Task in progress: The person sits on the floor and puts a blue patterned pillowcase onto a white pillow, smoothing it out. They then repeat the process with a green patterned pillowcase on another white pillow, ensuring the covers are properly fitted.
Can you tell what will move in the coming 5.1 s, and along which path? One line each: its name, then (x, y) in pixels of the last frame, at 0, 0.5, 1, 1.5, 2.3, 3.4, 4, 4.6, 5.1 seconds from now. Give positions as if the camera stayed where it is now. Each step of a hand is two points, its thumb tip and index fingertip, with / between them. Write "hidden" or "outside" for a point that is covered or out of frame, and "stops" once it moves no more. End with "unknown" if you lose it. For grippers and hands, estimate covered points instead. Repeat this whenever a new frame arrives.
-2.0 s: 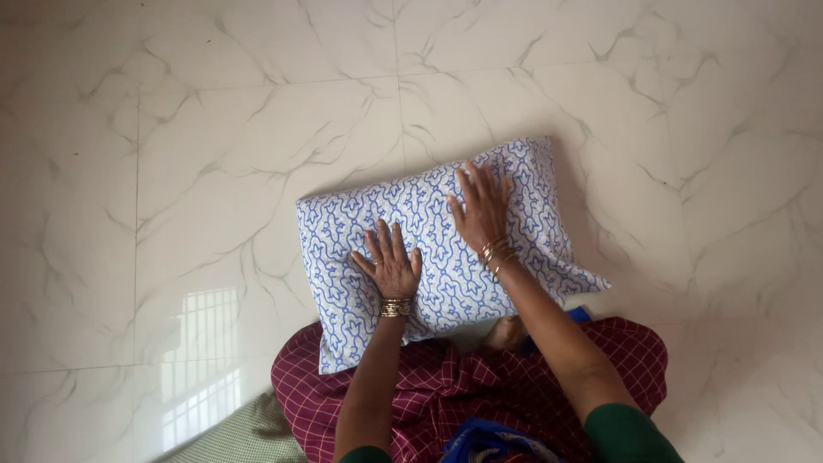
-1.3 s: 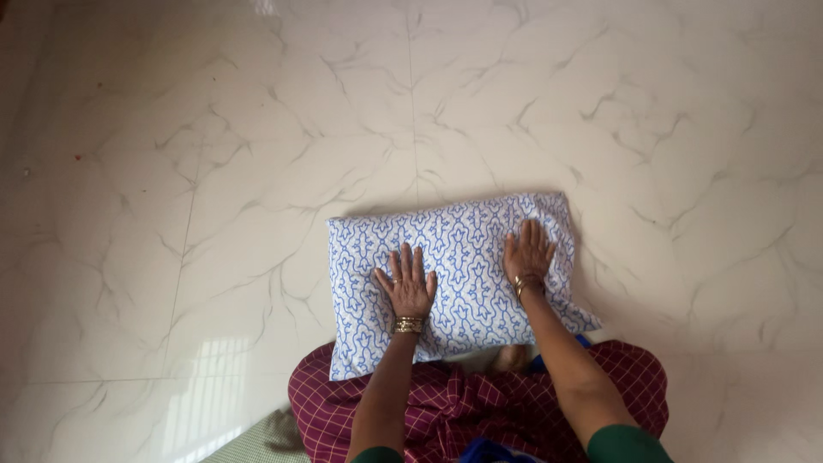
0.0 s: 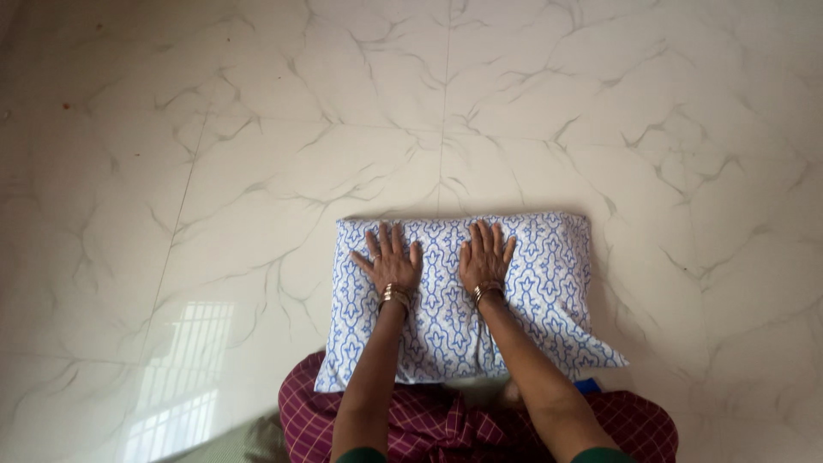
pillow in blue patterned pillowcase: (460, 298) (460, 298) (460, 298) (460, 298) (460, 298) (476, 271) (479, 279) (490, 253) (490, 253)
left hand: (414, 243)/(394, 225) (408, 262)/(390, 242) (397, 263)/(377, 246) (396, 265)/(376, 246) (396, 276)/(376, 256) (410, 293)/(390, 272) (328, 264)/(324, 254) (446, 276)/(430, 254) (464, 240)/(453, 216)

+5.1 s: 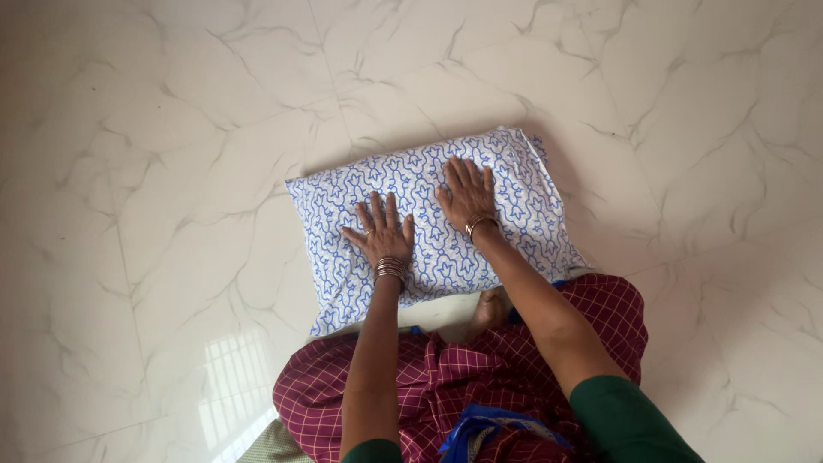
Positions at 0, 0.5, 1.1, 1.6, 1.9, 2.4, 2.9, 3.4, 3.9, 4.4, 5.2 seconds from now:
pillow in blue patterned pillowcase: (432, 225) (432, 225) (439, 218) (400, 206) (397, 214) (400, 225) (392, 224) (391, 227) (410, 238) (375, 220) (346, 253)
left hand: (408, 217)/(389, 194) (404, 222)/(387, 198) (439, 276)/(416, 251) (430, 305)/(432, 295) (452, 322)/(439, 321) (462, 336)/(445, 322) (465, 330)/(458, 326) (486, 318)/(473, 297) (438, 357)/(425, 350) (376, 309)/(368, 313) (401, 318)/(398, 312)
right hand: (439, 190)/(449, 163) (494, 166)/(511, 144) (517, 238)/(521, 235) (456, 355)/(456, 345) (474, 330)/(467, 317) (496, 301)/(490, 301) (484, 315)/(484, 305) (500, 299)/(491, 298) (511, 278)/(511, 270) (465, 258)/(472, 231) (453, 300)/(438, 297)

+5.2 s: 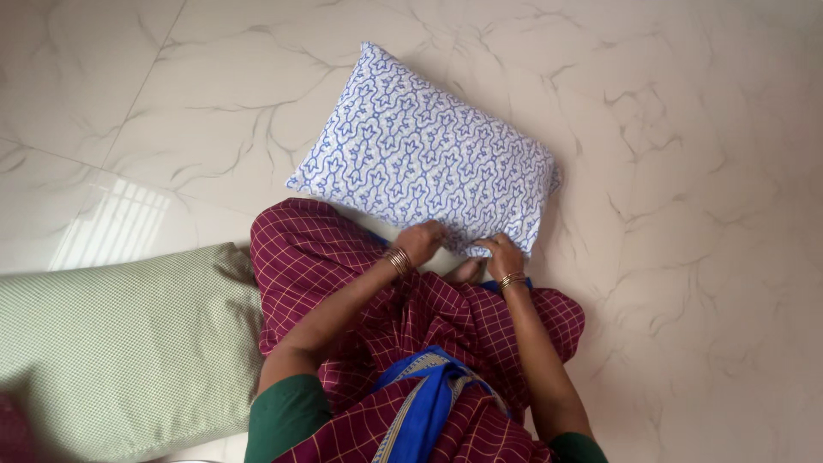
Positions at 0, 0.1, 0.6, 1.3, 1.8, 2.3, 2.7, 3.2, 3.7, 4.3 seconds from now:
pillow in blue patterned pillowcase: (427, 154) (431, 159) (456, 166) (456, 166) (480, 164) (583, 274) (651, 379) stops
left hand: (445, 238)/(444, 232) (439, 206)/(438, 203) (471, 149)/(463, 111) (445, 150)/(434, 115) (395, 151)/(357, 134) (475, 198)/(471, 174) (600, 325)/(619, 302) (581, 373)/(603, 352) (525, 305)/(546, 284) outside
right hand: (485, 255)/(475, 244) (488, 251)/(482, 242) (482, 159)/(508, 136) (499, 170)/(519, 147) (551, 192)/(561, 199) (615, 347)/(614, 357) (690, 461)/outside (621, 384)/(641, 395) (553, 282)/(570, 270) (322, 396)/(304, 365)

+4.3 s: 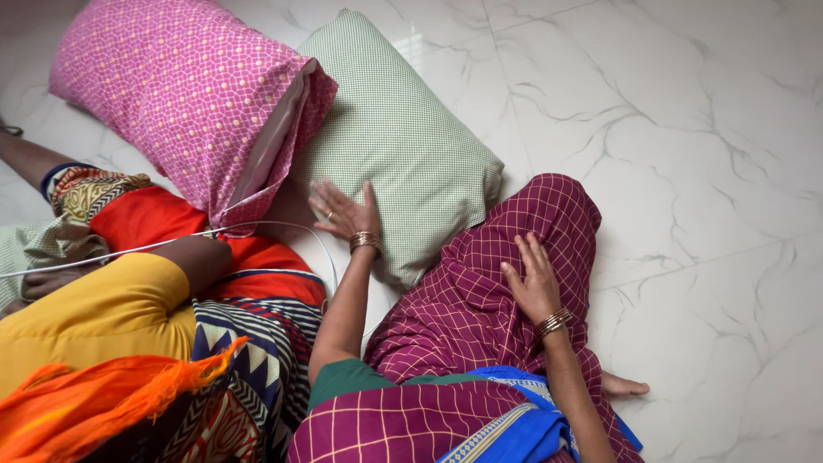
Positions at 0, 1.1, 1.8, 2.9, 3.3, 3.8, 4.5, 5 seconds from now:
green checked pillowcase: (392, 144) (813, 297) (822, 356) outside outside (811, 339) (804, 349) outside
white pillow: hidden hidden (688, 343) (719, 366) (707, 367) (686, 351) (667, 363) (694, 389)
left hand: (370, 180)/(326, 177) (722, 259)/(719, 224) (688, 279)/(711, 277) (721, 288)/(738, 289) (717, 305)/(731, 306) (705, 286)/(699, 288) (755, 275)/(757, 271) (641, 458)/(640, 454)
right hand: (507, 264)/(522, 236) (725, 406)/(722, 397) (683, 338)/(672, 329) (718, 316)/(695, 314) (707, 313)/(692, 316) (677, 318)/(659, 322) (647, 403)/(643, 413) (723, 450)/outside

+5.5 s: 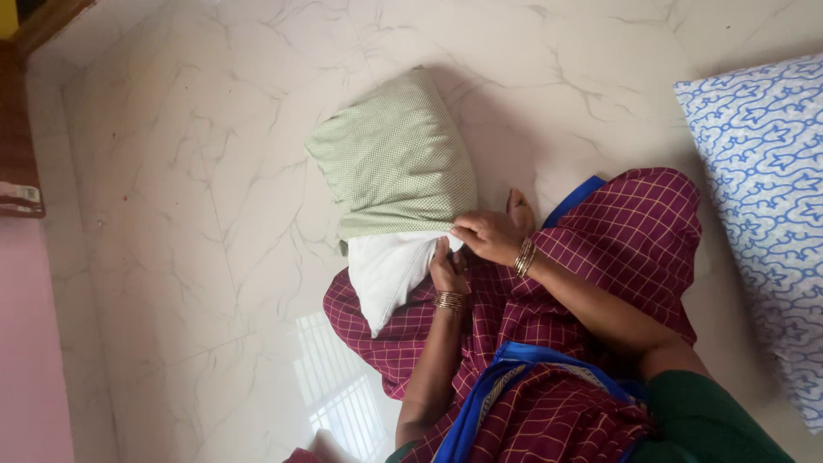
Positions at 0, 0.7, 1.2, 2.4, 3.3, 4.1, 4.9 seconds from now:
green checked pillowcase: (392, 157) (429, 148) (431, 148) (418, 105) (446, 133) (547, 74) (467, 108)
white pillow: (392, 270) (441, 252) (428, 257) (393, 252) (397, 236) (454, 222) (387, 236)
left hand: (441, 236)/(451, 239) (457, 333)/(458, 350) (339, 275)/(348, 269) (297, 286)/(286, 286) (410, 257)/(405, 249) (339, 287)/(323, 280) (443, 219)/(406, 182)
right hand: (451, 232)/(458, 237) (504, 127)/(503, 130) (509, 203)/(509, 196) (446, 115)/(428, 91) (504, 131)/(501, 114) outside outside

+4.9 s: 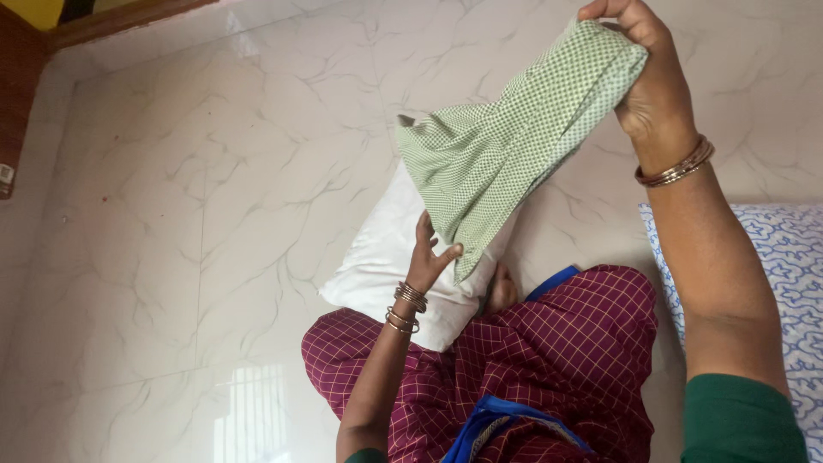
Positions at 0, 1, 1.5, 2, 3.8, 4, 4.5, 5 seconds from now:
green checked pillowcase: (508, 144) (464, 251) (429, 153) (427, 165) (403, 127) (396, 150) (432, 203) (465, 222)
left hand: (458, 248)/(427, 210) (399, 220)/(394, 216) (286, 149)/(278, 141) (321, 281)/(323, 272) (234, 109)/(148, 81) (236, 58)/(186, 39) (360, 283)/(348, 272) (417, 307)/(389, 282)
right hand: (589, 32)/(583, 19) (512, 202)/(515, 194) outside (550, 230)/(544, 218) unknown

